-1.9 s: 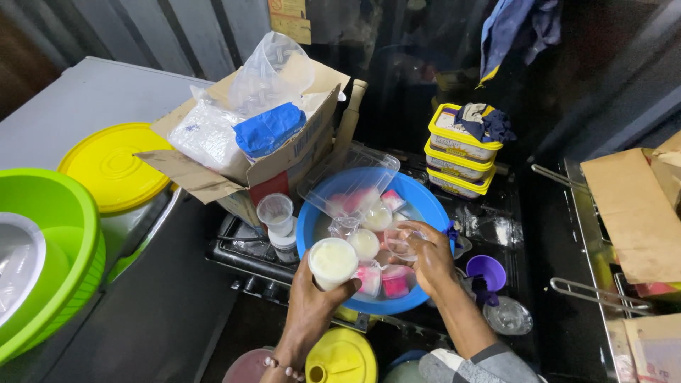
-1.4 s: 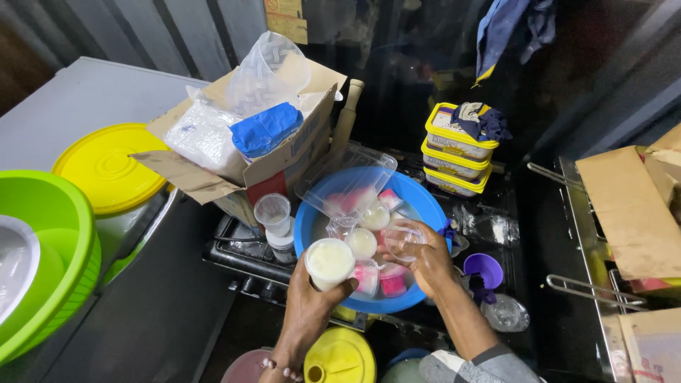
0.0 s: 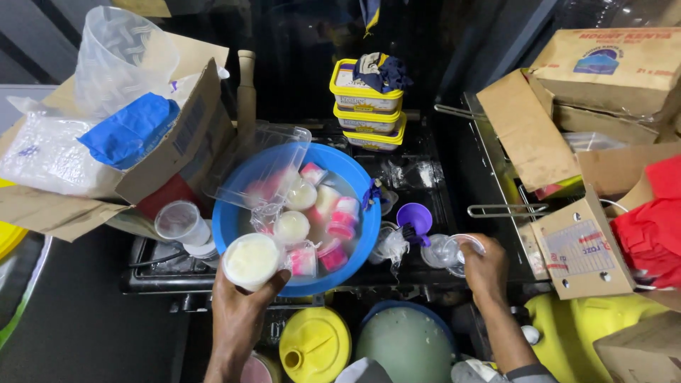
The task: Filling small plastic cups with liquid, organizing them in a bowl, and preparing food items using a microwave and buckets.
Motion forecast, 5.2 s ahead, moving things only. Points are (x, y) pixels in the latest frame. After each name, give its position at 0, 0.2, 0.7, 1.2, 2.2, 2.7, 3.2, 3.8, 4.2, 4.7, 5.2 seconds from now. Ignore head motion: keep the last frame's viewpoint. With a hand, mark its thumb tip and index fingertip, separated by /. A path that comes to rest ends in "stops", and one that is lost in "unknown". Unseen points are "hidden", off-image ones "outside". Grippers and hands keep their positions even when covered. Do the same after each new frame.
clear cup of white and pink dessert: (253, 263) (260, 262) (279, 261) (284, 270) (279, 275) (255, 278) (265, 277) (253, 282) (228, 291) (259, 290) (409, 202)
clear plastic cup lid: (464, 251) (463, 249) (443, 253) stops
clear plastic film piece: (253, 259) (260, 258) (286, 254) (298, 259) (301, 262) (388, 213) (394, 243) stops
left hand: (287, 274)/(250, 241) (292, 275)/(261, 240) (308, 276)/(275, 239) (299, 294)/(269, 247) (295, 295)/(277, 254) (281, 294)/(255, 256) (293, 291)/(264, 253) (280, 294)/(251, 259) (257, 299)/(231, 273) (272, 310)/(260, 286) (306, 311)/(276, 260)
right hand: (464, 245)/(458, 236) (470, 243)/(470, 237) (432, 237)/(430, 227) (308, 249)/(294, 239) (295, 231)/(301, 249) (395, 211)/(396, 203) (393, 253)/(386, 238) (379, 234)/(377, 218) (258, 322)/(255, 263) (246, 322)/(245, 250) (404, 217)/(411, 172)

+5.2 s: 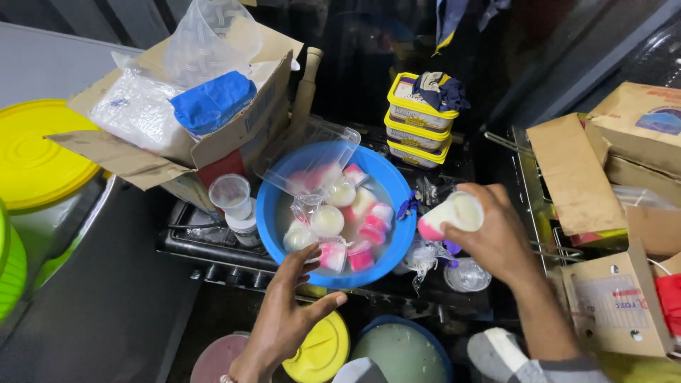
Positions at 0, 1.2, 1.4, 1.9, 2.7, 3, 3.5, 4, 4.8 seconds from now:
clear cup of white and pink dessert: (452, 216) (445, 233) (446, 233) (445, 231) (449, 229) (458, 226) (496, 208) (381, 184) outside
purple plastic mug: (452, 247) (452, 247) (452, 247) (452, 247) (440, 226) (447, 227) (471, 219) (338, 213) outside
left hand: (343, 296)/(320, 244) (331, 301)/(317, 278) (332, 303)/(319, 279) (443, 329)/(428, 296) (458, 265)/(464, 264) (462, 254)/(469, 264) (493, 244)/(497, 250) (360, 232)/(364, 252) outside
right hand: (446, 229)/(460, 188) (452, 251)/(441, 214) (452, 250)/(442, 216) (452, 249)/(444, 215) (450, 248)/(451, 211) (452, 245)/(461, 207) (488, 228)/(497, 187) (384, 214)/(359, 156) outside

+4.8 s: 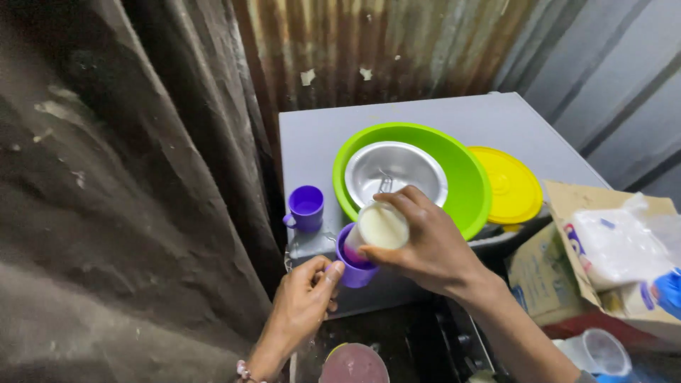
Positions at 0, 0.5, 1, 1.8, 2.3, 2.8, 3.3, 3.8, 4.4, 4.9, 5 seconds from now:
clear cup of white and pink dessert: (376, 231) (312, 138) (323, 138) (305, 145) (275, 169) (274, 171) (276, 161) (291, 143) (300, 142) (298, 142) (293, 142)
purple plastic mug: (355, 259) (276, 179) (276, 176) (276, 171) (264, 179) (264, 181) (266, 178) (269, 172) (272, 168) stops
left hand: (341, 265)/(335, 286) (257, 188)/(254, 208) (269, 188)/(262, 195) (263, 178)/(262, 189) (250, 182)/(251, 200) (251, 183)/(253, 202) (255, 182)/(255, 199) (268, 184)/(264, 189) (275, 190)/(269, 190) (274, 184)/(269, 186) (269, 177)/(267, 183)
right hand: (361, 254)/(374, 199) (289, 137)/(310, 107) (300, 134)/(322, 112) (282, 147)/(300, 115) (259, 185)/(261, 142) (258, 187)/(259, 144) (255, 172)/(263, 131) (266, 147)/(284, 110) (274, 150)/(291, 111) (270, 149)/(288, 113) (267, 148)/(282, 114)

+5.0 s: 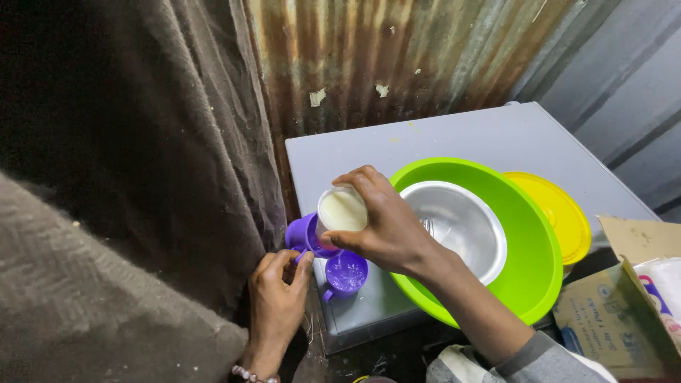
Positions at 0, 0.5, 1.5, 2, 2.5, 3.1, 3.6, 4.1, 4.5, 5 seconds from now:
clear cup of white and pink dessert: (340, 215) (321, 222) (325, 218) (329, 217) (329, 217) (329, 217) hidden hidden hidden hidden
purple plastic mug: (309, 235) (311, 238) (324, 232) (330, 229) (328, 229) (328, 229) hidden hidden hidden hidden
purple plastic mug: (346, 272) (346, 272) (346, 272) (346, 273) (350, 276) outside outside outside (179, 325) (154, 300)
dark brown curtain: (133, 181) (133, 181) (133, 181) (133, 181) (133, 181) outside (338, 205) (326, 165) stops
left hand: (310, 257)/(304, 260) (303, 245)/(304, 263) (309, 232)/(312, 250) (311, 247)/(310, 241) outside/(301, 359) outside outside outside (93, 286)/(87, 284) (140, 258)/(125, 249)
right hand: (321, 241)/(332, 188) (308, 247)/(314, 196) (325, 240)/(335, 205) (323, 306)/(325, 304) (340, 305)/(331, 303) outside outside outside (252, 316)/(259, 340) (238, 301)/(244, 328)

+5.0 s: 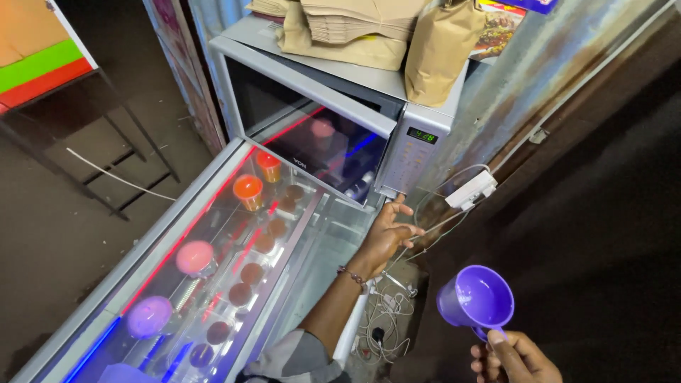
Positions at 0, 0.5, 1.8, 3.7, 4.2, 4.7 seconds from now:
purple plastic mug: (477, 298) (367, 205) (317, 94) hidden hidden hidden
dark brown curtain: (585, 234) (585, 234) (585, 234) (585, 234) (585, 234) (579, 259)
microwave door: (305, 126) (238, 154) (286, 130) (305, 118) (305, 118) hidden
left hand: (414, 231)/(410, 217) (245, 259)/(236, 239) (333, 217)/(331, 188) (388, 371)/(383, 366) (478, 306)/(470, 301) outside
right hand: (491, 333)/(486, 362) (391, 231)/(383, 245) (390, 210)/(396, 191) (377, 255)/(391, 234) outside outside

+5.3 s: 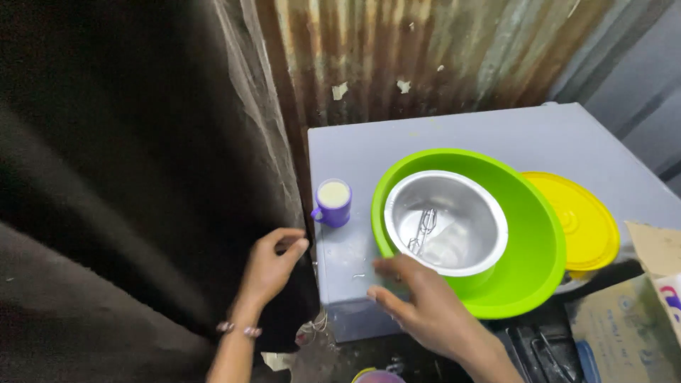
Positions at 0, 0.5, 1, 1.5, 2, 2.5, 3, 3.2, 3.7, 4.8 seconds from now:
clear cup of white and pink dessert: (333, 195) (324, 199) (324, 206) (325, 208) (328, 211) (338, 220) (329, 214) (333, 217) stops
purple plastic mug: (333, 207) (324, 213) (323, 220) (327, 224) (328, 227) (324, 219) stops
left hand: (304, 243)/(305, 236) (317, 224)/(315, 207) (319, 227)/(318, 209) (324, 227)/(319, 209) (323, 233)/(322, 212) (328, 231)/(322, 198) stops
right hand: (371, 292)/(373, 268) (334, 216)/(323, 184) (317, 221)/(339, 197) (330, 224)/(328, 195) (318, 217)/(337, 202) (353, 247)/(354, 224) (343, 253)/(322, 223) (349, 244)/(327, 209) (355, 238)/(349, 216) (358, 248)/(352, 220)

